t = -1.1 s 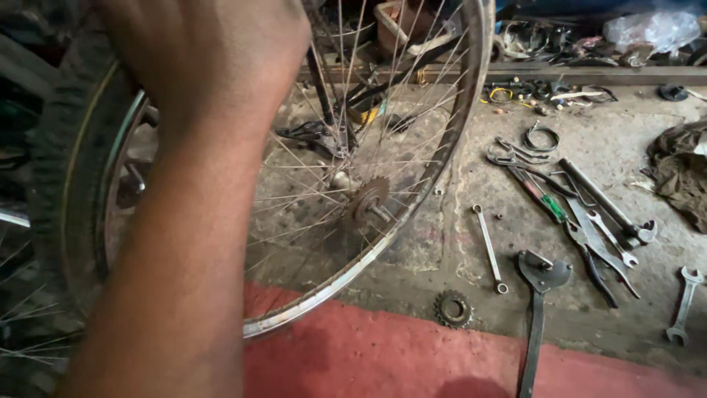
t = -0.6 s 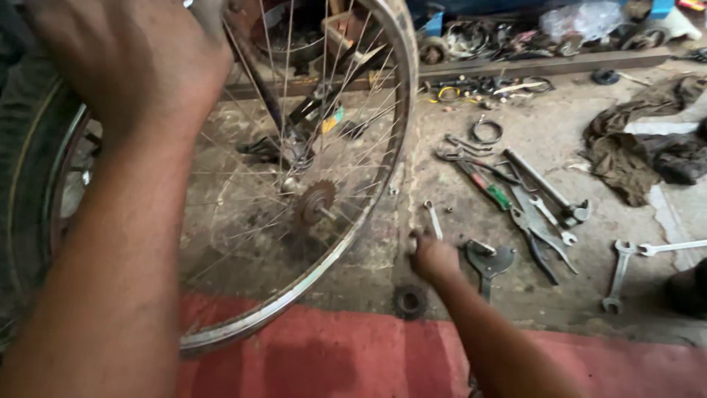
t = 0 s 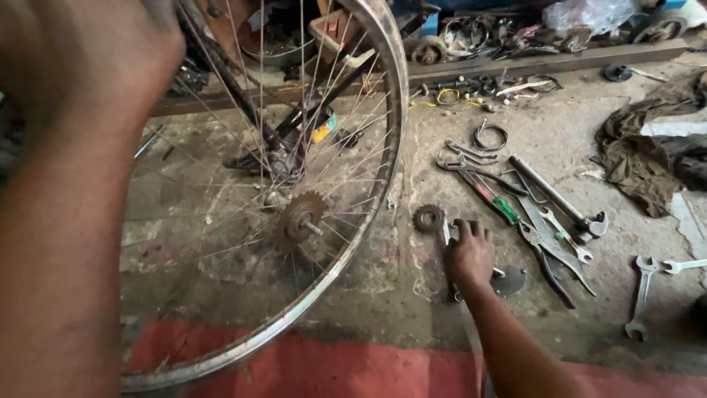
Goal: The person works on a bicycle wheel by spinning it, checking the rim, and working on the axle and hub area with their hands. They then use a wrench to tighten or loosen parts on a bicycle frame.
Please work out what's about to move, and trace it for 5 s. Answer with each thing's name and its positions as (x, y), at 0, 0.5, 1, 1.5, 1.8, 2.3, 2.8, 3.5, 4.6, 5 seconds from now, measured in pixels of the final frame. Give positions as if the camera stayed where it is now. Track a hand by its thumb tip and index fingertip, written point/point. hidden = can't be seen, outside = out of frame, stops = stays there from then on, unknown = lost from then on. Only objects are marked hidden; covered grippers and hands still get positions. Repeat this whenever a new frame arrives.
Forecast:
bicycle wheel with worn tire and rusty sprocket: (226, 182) (223, 168) (190, 183) (234, 219) (204, 243) (180, 257) (188, 248) (139, 318) (269, 300) (269, 300)
small dark freewheel sprocket: (429, 219) (447, 201) stops
left hand: outside/(107, 7) outside outside outside/(33, 156) (211, 275)/(217, 253) (204, 280)/(212, 264) (80, 223)/(102, 217) outside (292, 374)/(269, 384) (380, 310)/(361, 292)
right hand: (448, 247)/(455, 223) (326, 185)/(329, 177) (287, 208)/(297, 216) (296, 242)/(306, 235) (277, 261)/(285, 250) (263, 260)/(260, 250) (270, 239)/(278, 233) (322, 140)/(323, 149) (380, 163)/(381, 174) (466, 137)/(460, 140)

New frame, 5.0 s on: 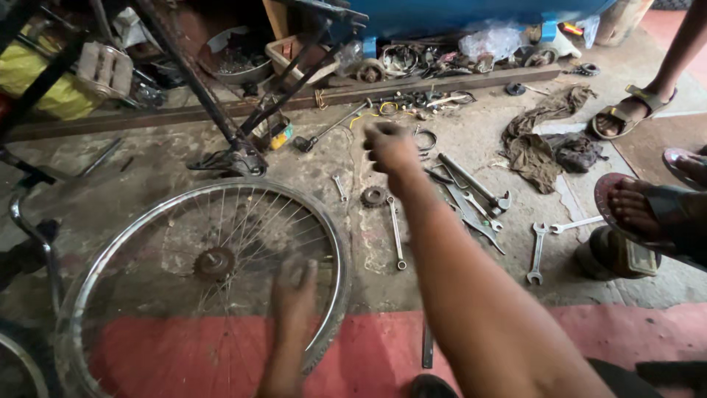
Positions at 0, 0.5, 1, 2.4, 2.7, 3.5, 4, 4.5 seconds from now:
metal claw hammer: (475, 185) (475, 185) (475, 184) (76, 236) (60, 201) (84, 259) (53, 312) (144, 219)
left hand: (311, 265)/(297, 255) (381, 276)/(372, 264) (365, 277)/(356, 265) outside outside outside (42, 217)/outside (106, 136)/(121, 137)
right hand: (366, 128)/(365, 132) (471, 172)/(469, 179) (470, 211)/(478, 198) (85, 272)/(83, 229) (67, 233)/(80, 206) (68, 230)/(98, 223) (194, 164)/(209, 159) (260, 141)/(268, 139)

